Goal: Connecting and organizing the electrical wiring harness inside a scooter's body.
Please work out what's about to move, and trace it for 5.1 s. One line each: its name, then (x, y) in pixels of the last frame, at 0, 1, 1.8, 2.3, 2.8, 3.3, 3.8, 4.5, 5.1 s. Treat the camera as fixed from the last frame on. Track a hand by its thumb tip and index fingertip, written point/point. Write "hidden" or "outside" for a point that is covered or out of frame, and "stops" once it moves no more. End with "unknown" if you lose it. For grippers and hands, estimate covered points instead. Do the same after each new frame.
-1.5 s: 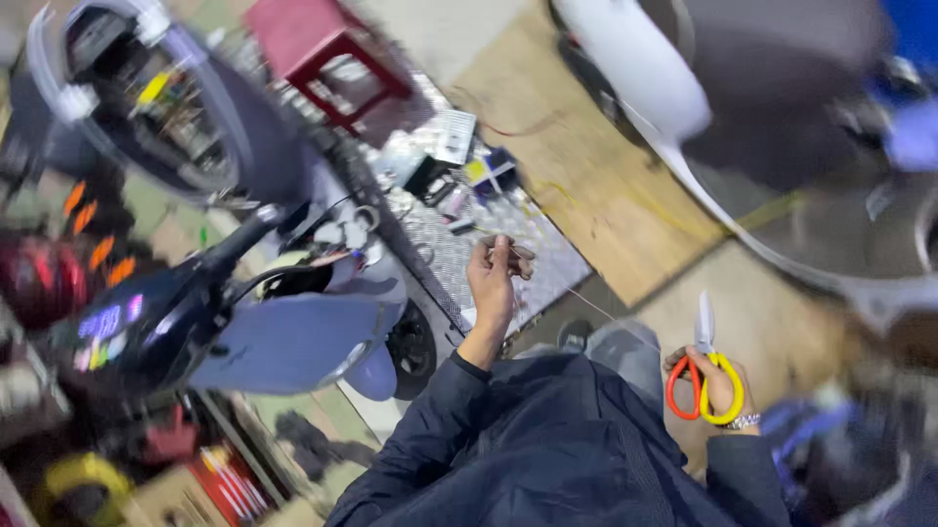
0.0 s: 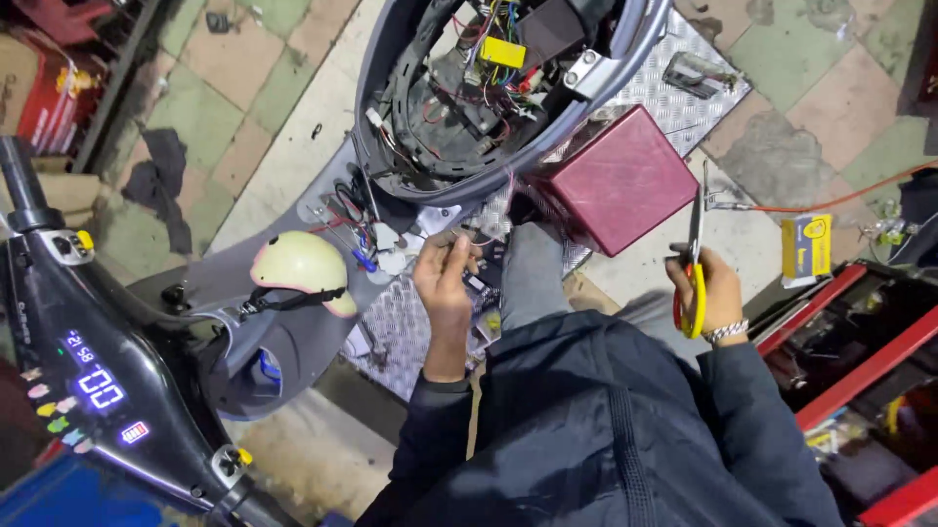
scissors with red and yellow handles: (692, 266) (607, 137) (392, 225) (382, 202) stops
thin pink wire: (506, 205) (554, 143) (485, 206) (478, 187) (530, 166) (492, 170) stops
left hand: (461, 240)/(460, 239) (544, 186)/(547, 189) (404, 241)/(409, 242) (408, 225)/(413, 224) (476, 139)/(471, 143) (505, 96)/(496, 95) stops
right hand: (660, 268)/(675, 263) (599, 156)/(591, 153) (566, 201)/(550, 191) (555, 96)/(546, 100) (517, 99)/(516, 95) (510, 96)/(507, 94) stops

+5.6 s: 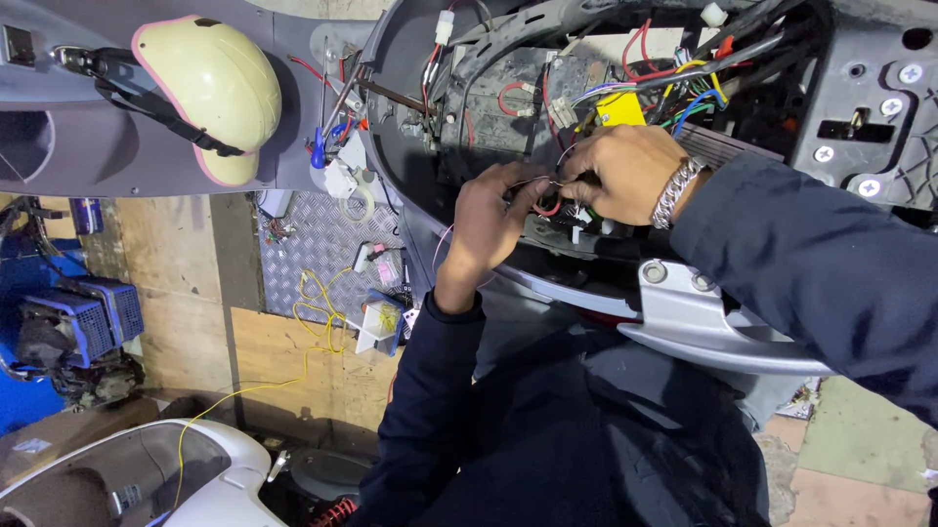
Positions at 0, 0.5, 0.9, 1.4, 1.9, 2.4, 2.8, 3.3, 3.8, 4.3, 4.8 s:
wiring harness with yellow module: (619, 111) (619, 111) (620, 132) stops
left hand: (544, 175)/(549, 166) (544, 178)/(545, 172) (535, 175)/(537, 169) (528, 172)/(527, 166) (534, 183)/(528, 179) (534, 185)/(529, 176) (537, 183)/(525, 175) (534, 182)/(525, 173) stops
right hand: (565, 195)/(575, 189) (563, 186)/(571, 177) (706, 156)/(703, 131) (702, 192)/(694, 170) (780, 149)/(778, 122) (862, 70)/(864, 47) (805, 82)/(794, 60) (794, 108)/(786, 83) (803, 111)/(793, 86) (802, 103)/(794, 75) (726, 93)/(701, 68)

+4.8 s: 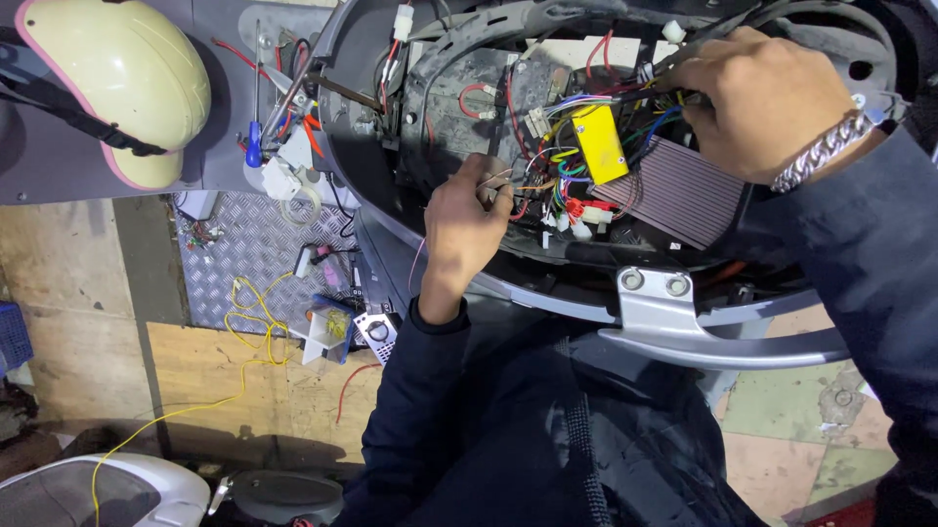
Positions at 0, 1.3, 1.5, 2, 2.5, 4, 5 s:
scissors with red and yellow handles: (305, 117) (305, 117) (315, 109) (259, 228) (458, 354) (576, 395) (583, 393)
thin pink wire: (416, 256) (396, 324) (305, 256) (295, 267) (423, 346) (468, 378) (468, 412)
left hand: (504, 189)/(497, 174) (326, 188)/(336, 203) (328, 134)/(334, 134) (264, 239)/(275, 242) (420, 362)/(430, 347) (492, 362)/(487, 346) (495, 420)/(497, 374)
right hand: (692, 109)/(668, 83) (406, 354)/(407, 332) (400, 363)/(400, 345) (405, 329)/(399, 312) (480, 378)/(477, 292) (552, 370)/(573, 317) (568, 367)/(594, 313)

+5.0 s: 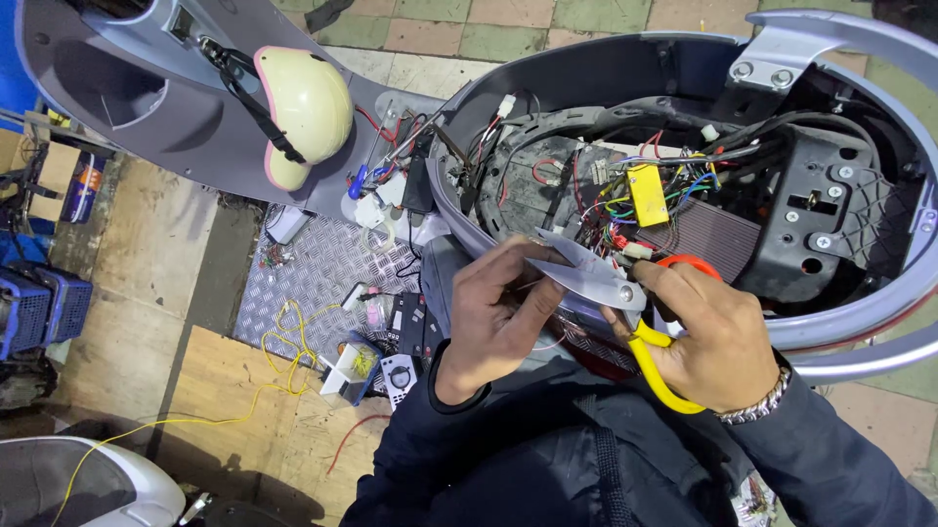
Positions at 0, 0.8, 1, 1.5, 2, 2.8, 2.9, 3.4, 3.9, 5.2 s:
scissors with red and yellow handles: (627, 299) (594, 315) (493, 308) (411, 193) (411, 174) (414, 184) stops
thin pink wire: (539, 285) (517, 379) (454, 360) (366, 291) (386, 310) (441, 326) (472, 334) (837, 296) (662, 463) (461, 263)
left hand: (563, 281)/(564, 268) (517, 296)/(528, 300) (405, 268)/(415, 259) (342, 274)/(342, 271) (344, 258)/(342, 255) (431, 313)/(434, 311) (462, 320)/(464, 318) (602, 368)/(591, 356) (641, 485)/(658, 456) (375, 286)/(383, 308)
right hand: (610, 317)/(637, 270) (599, 334)/(562, 318) (485, 324)/(471, 325) (399, 215)/(430, 194) (409, 204)/(435, 165) (425, 345)/(454, 339) (457, 356)/(490, 346) (586, 387)/(621, 385) (633, 466)/(680, 476) (469, 258)/(468, 261)

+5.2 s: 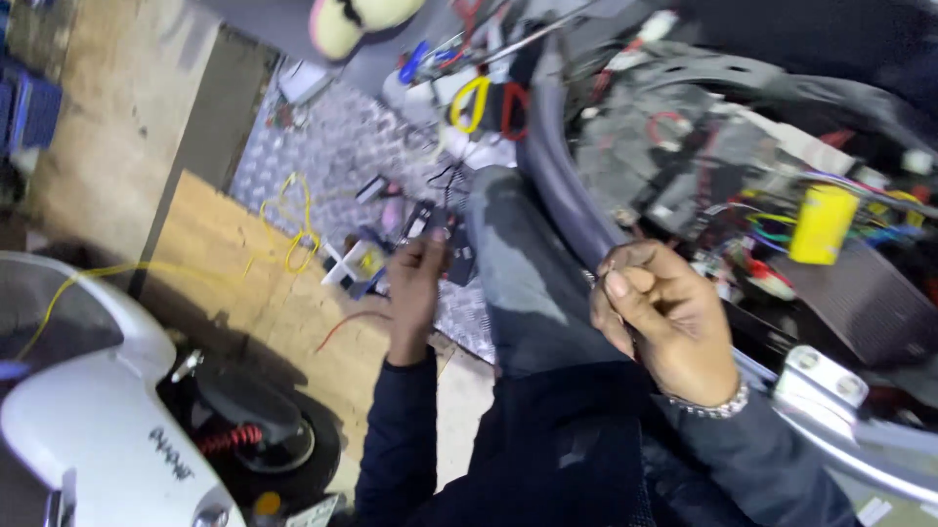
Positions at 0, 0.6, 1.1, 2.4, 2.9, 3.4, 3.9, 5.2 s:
thin pink wire: (601, 281) (518, 246) (476, 210) (544, 258) (518, 260) (890, 477) outside hidden
plastic compartment box: (353, 265) (353, 265) (347, 265) (453, 250) (433, 257) (433, 257) hidden hidden
short white tube: hidden hidden hidden hidden (441, 277) (661, 450) hidden hidden
wiring harness with yellow module: (822, 224) (822, 224) (822, 224) (822, 224) (822, 224) (822, 224) (822, 224) (803, 216)
left hand: (438, 230)/(443, 257) (418, 245)/(429, 254) (374, 272)/(385, 276) (465, 271)/(460, 275) (437, 282)/(429, 284) (610, 420)/(671, 431) outside (790, 189)/(810, 152)
right hand: (618, 281)/(609, 279) (428, 220)/(428, 223) (423, 212)/(424, 216) (479, 272)/(483, 276) (519, 310)/(524, 313) (909, 466)/(899, 456) outside unknown

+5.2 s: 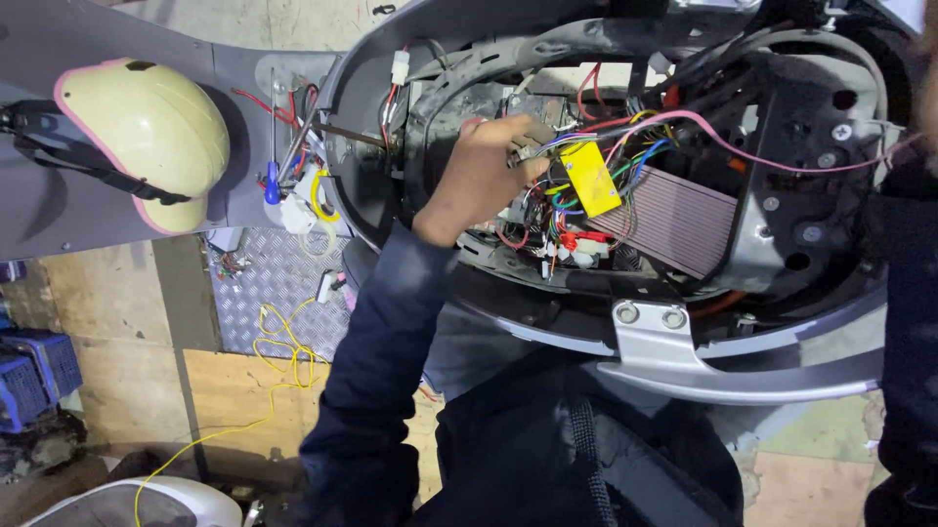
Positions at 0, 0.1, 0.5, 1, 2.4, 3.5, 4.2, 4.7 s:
thin pink wire: hidden hidden (632, 184) (662, 210) (649, 266) (615, 237) (595, 235) (609, 232)
wiring harness with yellow module: (588, 177) (590, 178) (588, 180) (600, 190) stops
left hand: (549, 169)/(546, 130) (553, 164)/(556, 131) (577, 124)/(590, 104) (630, 131)/(631, 119) (623, 160)/(624, 152) (629, 168)/(630, 156) (611, 165)/(613, 155) (617, 161)/(621, 159)

